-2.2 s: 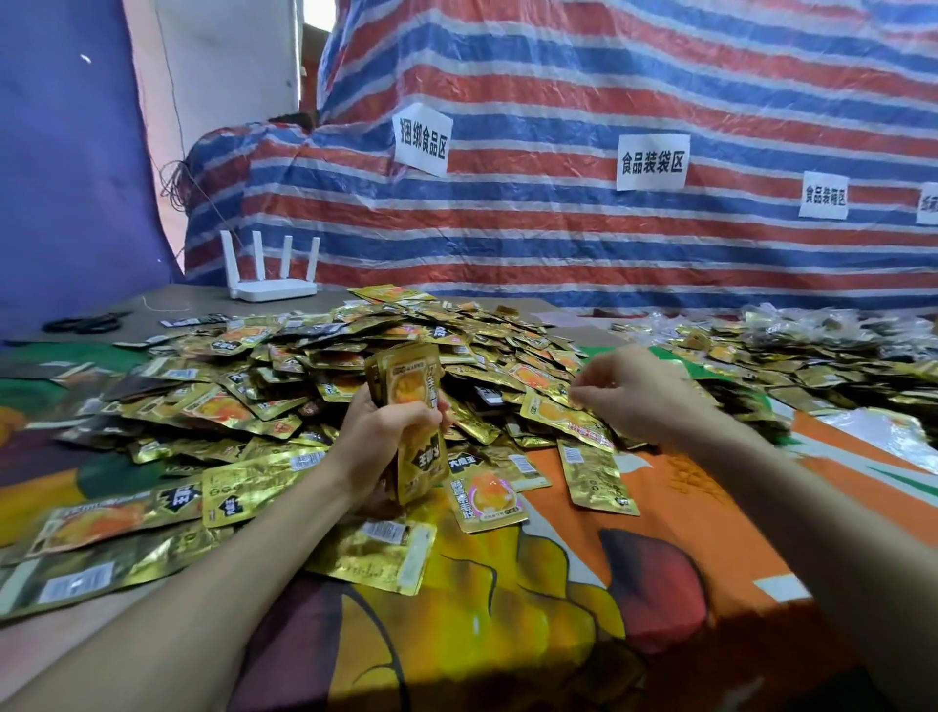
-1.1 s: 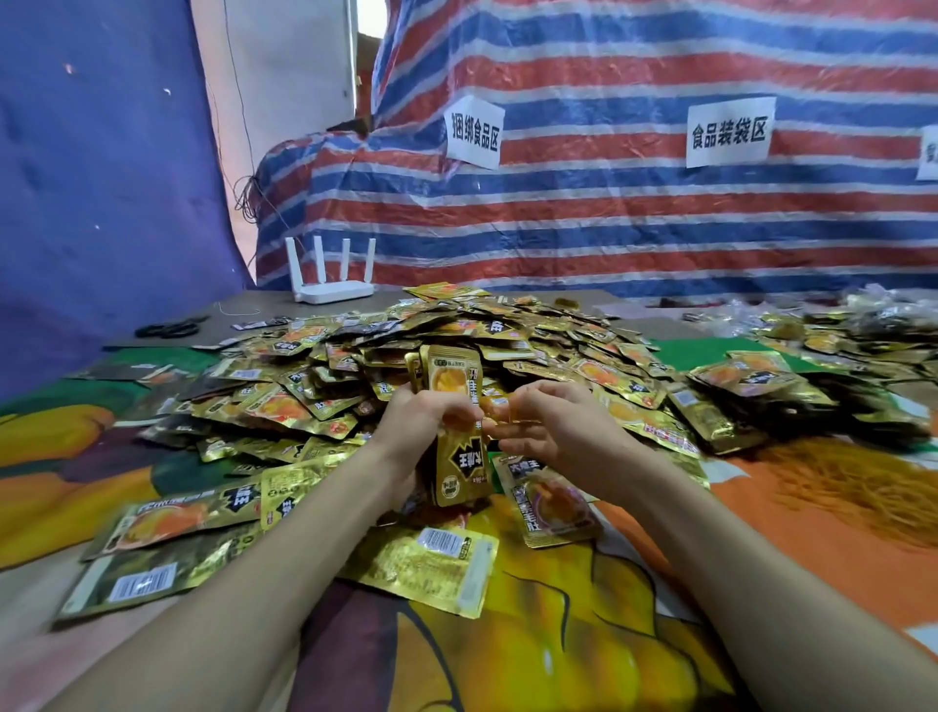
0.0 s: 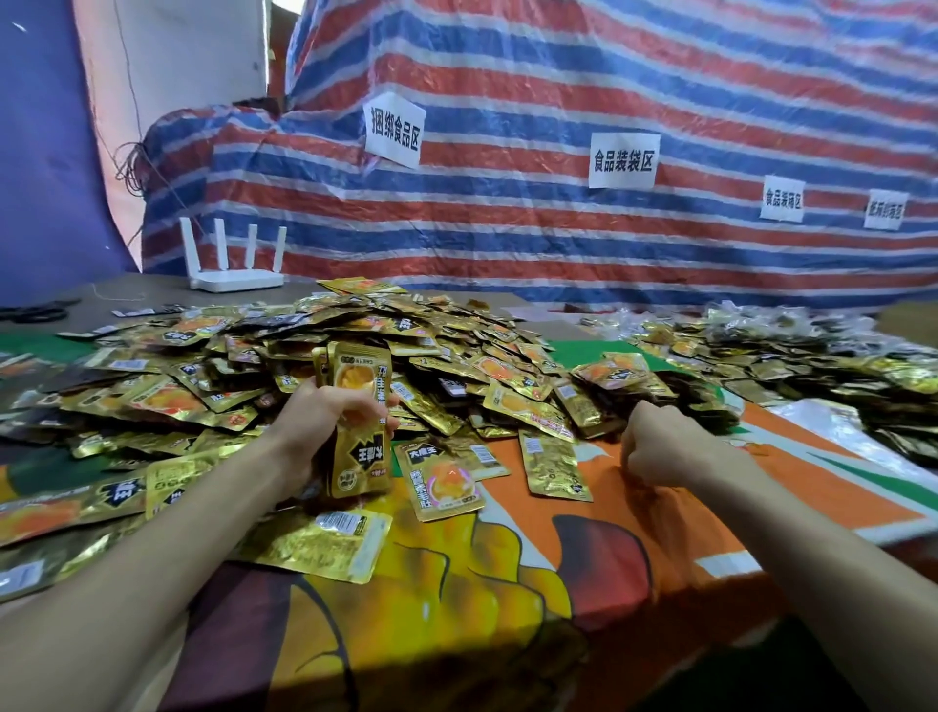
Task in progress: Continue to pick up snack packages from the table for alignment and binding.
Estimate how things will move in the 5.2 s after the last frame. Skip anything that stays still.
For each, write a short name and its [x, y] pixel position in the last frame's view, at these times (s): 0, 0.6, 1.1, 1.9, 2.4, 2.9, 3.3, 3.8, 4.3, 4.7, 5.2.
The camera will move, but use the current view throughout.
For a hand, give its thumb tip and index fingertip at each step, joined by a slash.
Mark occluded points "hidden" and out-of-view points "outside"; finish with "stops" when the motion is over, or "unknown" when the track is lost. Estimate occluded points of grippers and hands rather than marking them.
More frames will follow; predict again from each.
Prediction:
stack of gold snack packets: [358, 420] [360, 419] [360, 419] [344, 410] [339, 406] [334, 399] [305, 360] [325, 364] [336, 363] [356, 376] [569, 314]
thin yellow rubber band: hidden hidden [624, 426] [385, 375] [398, 385] [383, 385] [361, 375] hidden hidden hidden hidden
left hand: [382, 411]/[390, 413] [383, 413]/[391, 409] [385, 415]/[389, 408] [371, 402]/[380, 399] [370, 388]/[402, 367] [364, 378]/[383, 373] [327, 328]/[329, 336] [330, 324]/[357, 340] [344, 330]/[379, 339] [385, 352]/[407, 368] [437, 400]/[440, 386]
right hand: [637, 454]/[627, 455] [635, 443]/[632, 434] [633, 431]/[638, 429] [393, 367]/[387, 385] [440, 363]/[445, 365] [403, 378]/[398, 336] [341, 394]/[365, 345] [325, 407]/[351, 356] [329, 418]/[375, 367] [349, 432]/[373, 354] [559, 330]/[593, 311]

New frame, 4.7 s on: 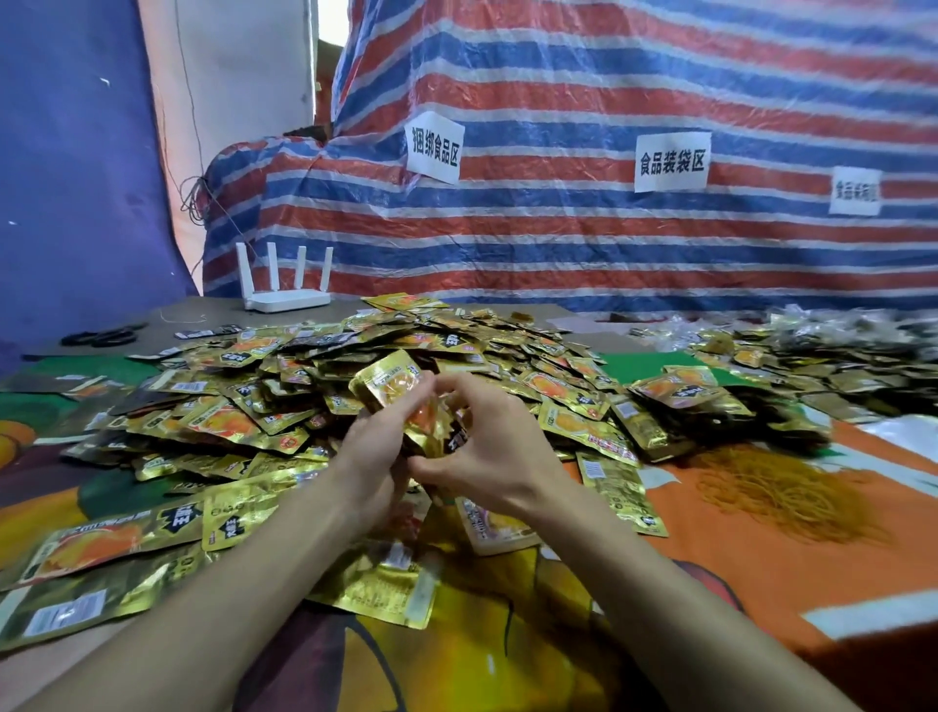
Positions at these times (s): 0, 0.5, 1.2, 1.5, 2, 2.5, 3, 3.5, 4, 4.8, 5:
stack of gold snack packets: [410, 399] [644, 321] [685, 365] [704, 385] stops
stack of gold snack packets: hidden hidden hidden hidden hidden [366, 390] [373, 395] [383, 404] [409, 395] [394, 412] [386, 416]
left hand: [438, 373]/[460, 388] [494, 423]/[496, 408] [457, 410]/[460, 399] [410, 411]/[417, 390] [344, 424]/[351, 359] [343, 405]/[355, 376] [338, 340]/[343, 339] [328, 359]/[338, 346] [383, 409]/[376, 368] [427, 411]/[427, 399] [415, 420]/[415, 395]
right hand: [403, 458]/[425, 374] [621, 345]/[658, 323] [645, 351]/[683, 345] [546, 380]/[566, 362] [451, 425]/[465, 383] [467, 443]/[469, 416] [480, 363]/[474, 374] [397, 380]/[382, 372] [426, 401]/[415, 384] [420, 436]/[383, 372] [412, 447]/[370, 388]

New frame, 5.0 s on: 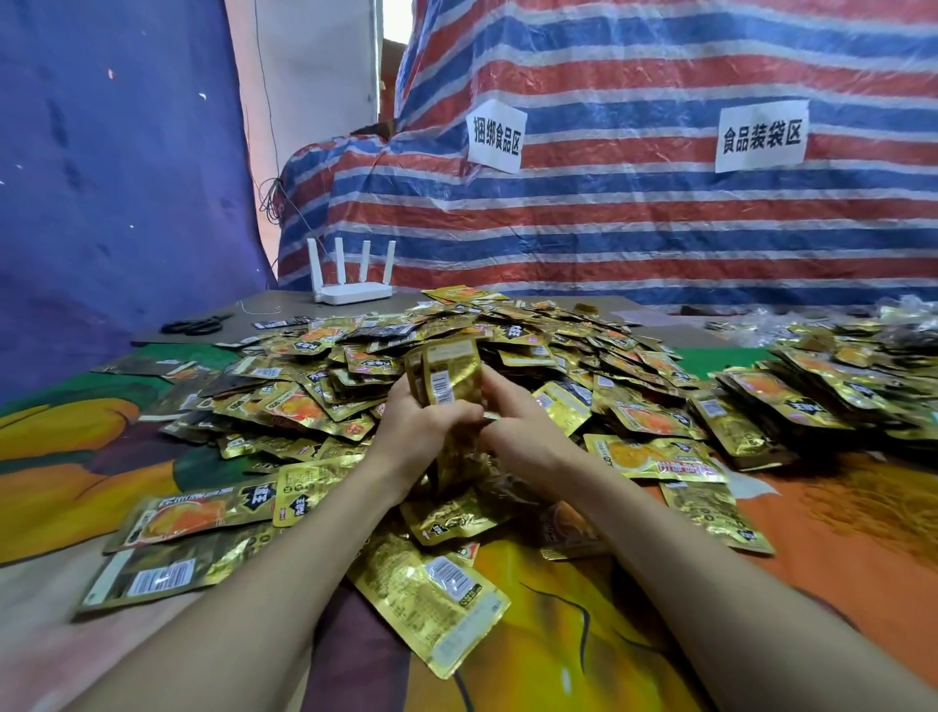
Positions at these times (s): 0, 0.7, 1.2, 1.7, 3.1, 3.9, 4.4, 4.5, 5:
stack of gold snack packets: [450, 407] [426, 393] [485, 430] [507, 446] [463, 436] [461, 444] [462, 452] [462, 450] [455, 438]
thin yellow rubber band: hidden hidden hidden hidden [544, 399] [501, 416] [514, 419] [515, 420] [540, 428]
left hand: [480, 411]/[480, 386] [479, 378]/[446, 312] [536, 415]/[507, 334] [542, 457]/[543, 355] [505, 423]/[496, 342] [498, 427]/[502, 372] [498, 431]/[514, 381] [500, 432]/[516, 380] [485, 415]/[504, 361]
right hand: [476, 439]/[435, 377] [488, 465]/[476, 462] [498, 397]/[506, 345] [795, 456]/[763, 456] [549, 383]/[549, 385] [507, 406]/[511, 408] [507, 410]/[506, 407] [506, 414]/[507, 415] [521, 411]/[528, 410]

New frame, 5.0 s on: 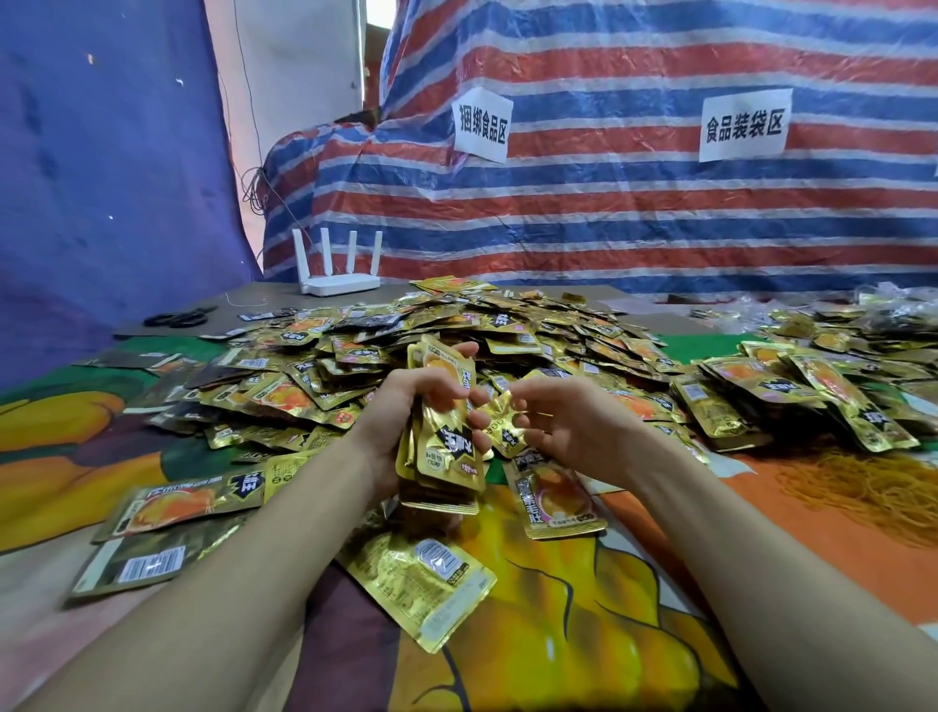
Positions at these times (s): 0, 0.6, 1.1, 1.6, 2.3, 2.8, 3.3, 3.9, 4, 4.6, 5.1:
stack of gold snack packets: [441, 423] [439, 417] [415, 373] [432, 374] [523, 386] [754, 331] [753, 356] stops
stack of gold snack packets: hidden hidden hidden hidden hidden hidden hidden hidden hidden [549, 389] [500, 366]
thin yellow rubber band: [525, 413] [500, 390] [442, 381] hidden hidden hidden hidden hidden hidden hidden hidden
left hand: [470, 400]/[490, 348] [465, 395]/[467, 349] [398, 317]/[384, 331] [422, 326]/[417, 338] [517, 365]/[474, 334] [548, 410]/[551, 378] [521, 401]/[529, 388] [472, 423]/[461, 393] [471, 422]/[460, 393] [517, 450]/[481, 376] [488, 434]/[438, 384]
right hand: [506, 396]/[514, 395] [493, 383]/[498, 328] [418, 417]/[436, 354] [432, 415]/[447, 369] [514, 404]/[536, 361] [740, 349]/[768, 335] [730, 353]/[753, 345] [607, 443]/[595, 383] [610, 438]/[599, 385] [553, 399]/[553, 406] [507, 327]/[511, 337]

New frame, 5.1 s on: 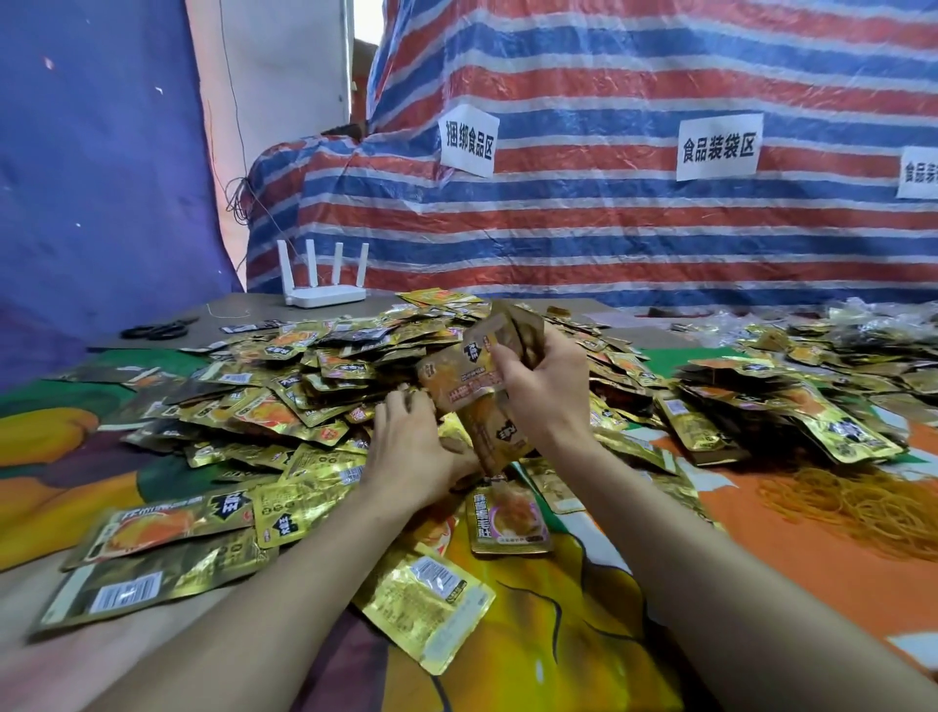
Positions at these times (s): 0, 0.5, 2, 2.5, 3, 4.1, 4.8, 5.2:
stack of gold snack packets: [488, 382] [491, 375] [487, 386] [467, 402] [430, 405] [419, 386] [380, 377] [399, 371]
left hand: [476, 449]/[425, 399] [400, 408]/[402, 357] [506, 390]/[486, 363] [489, 435]/[478, 380] [453, 412]/[450, 393] [453, 386]/[439, 380] [422, 360]/[401, 359] [433, 345]/[437, 360]
right hand: [495, 343]/[499, 353] [545, 363]/[548, 356] [541, 327]/[503, 334] [505, 341]/[442, 363] [475, 422]/[468, 393] [474, 387]/[462, 399] [475, 384]/[485, 335] [412, 412]/[445, 343]

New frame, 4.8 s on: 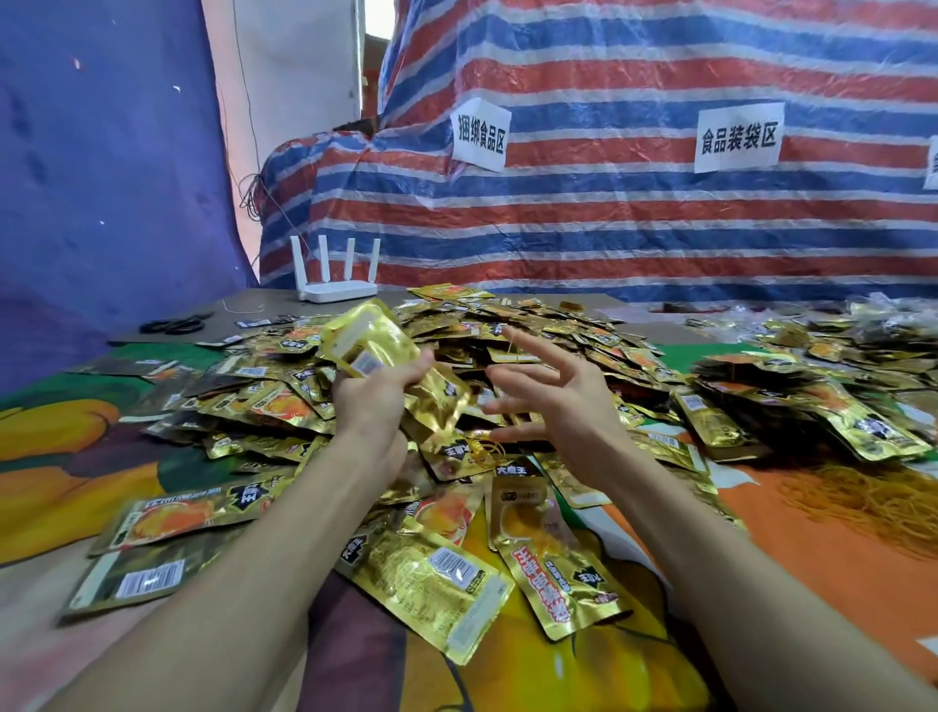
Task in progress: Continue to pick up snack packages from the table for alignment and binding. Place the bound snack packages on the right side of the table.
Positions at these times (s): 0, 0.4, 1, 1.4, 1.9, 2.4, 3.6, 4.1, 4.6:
stack of gold snack packets: [396, 370] [416, 364] [434, 382] [514, 357] [812, 294] [771, 361] stops
handful of gold snack packets: hidden hidden hidden hidden hidden hidden [370, 480] [331, 430] [256, 496]
handful of gold snack packets: hidden hidden hidden hidden hidden hidden [485, 503] [508, 432] [422, 505]
left hand: [437, 353]/[416, 353] [449, 338]/[451, 354] [423, 330]/[413, 353] [475, 343]/[471, 361] [515, 403]/[515, 396] [479, 385]/[489, 389] [384, 524]/[403, 458] [289, 432]/[341, 415] [235, 561]/[280, 478]
right hand: [490, 378]/[500, 329] [427, 405]/[460, 337] [438, 400]/[436, 380] [502, 371]/[530, 354] [780, 295]/[823, 288] [765, 328]/[798, 340] [453, 541]/[502, 517] [514, 432]/[527, 470] [448, 524]/[464, 524]

